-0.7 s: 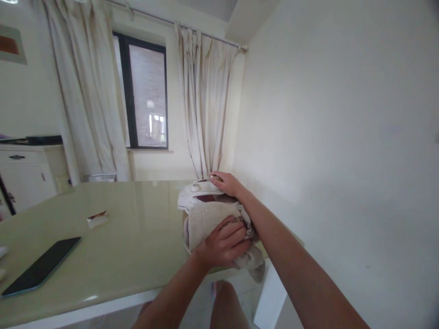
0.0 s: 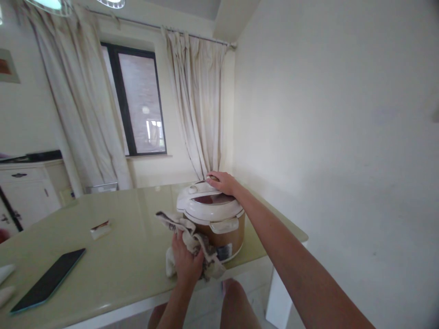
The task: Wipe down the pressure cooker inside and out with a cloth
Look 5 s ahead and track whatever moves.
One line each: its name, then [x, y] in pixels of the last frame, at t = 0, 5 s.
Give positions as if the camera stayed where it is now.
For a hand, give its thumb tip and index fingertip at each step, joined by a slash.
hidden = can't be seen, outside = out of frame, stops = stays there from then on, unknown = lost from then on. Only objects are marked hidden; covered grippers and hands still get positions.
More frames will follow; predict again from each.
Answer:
beige patterned cloth: [192, 245] [228, 195]
left hand: [199, 242]/[182, 227] [223, 179]/[227, 173]
right hand: [206, 181]/[205, 177] [212, 201]/[210, 166]

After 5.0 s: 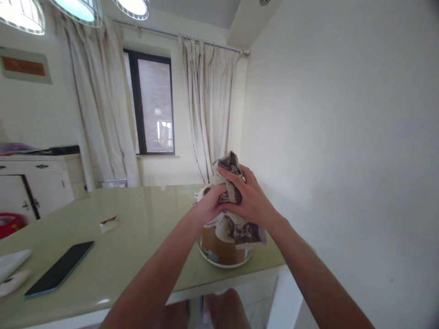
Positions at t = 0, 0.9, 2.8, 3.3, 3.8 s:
beige patterned cloth: [235, 201] [228, 211] hidden [245, 255] [261, 242]
left hand: [232, 184]/[235, 178] [205, 192]/[213, 191] stops
right hand: [220, 206]/[220, 171] [223, 200]/[225, 191] unknown

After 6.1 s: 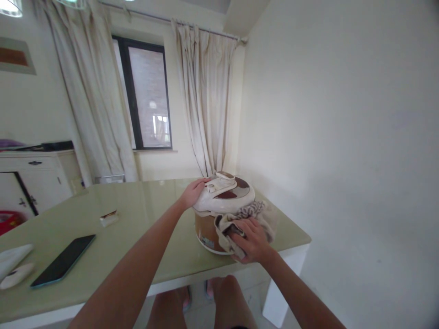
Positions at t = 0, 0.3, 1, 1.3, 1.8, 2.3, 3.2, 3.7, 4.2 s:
white and gold pressure cooker: [224, 213] [222, 216] [209, 205] [203, 207] [202, 206] [206, 203] [207, 208] stops
beige patterned cloth: [243, 227] [242, 228] [241, 230] [227, 227] [213, 194] [195, 204] [173, 207] [176, 225] [174, 225]
left hand: [205, 183]/[211, 181] [204, 181]/[209, 181] [190, 183]/[194, 178] [182, 179]/[188, 178] [183, 181]/[190, 178] [174, 185]/[181, 181] [166, 208]/[163, 195] [175, 224]/[173, 215] [174, 225]/[172, 217]

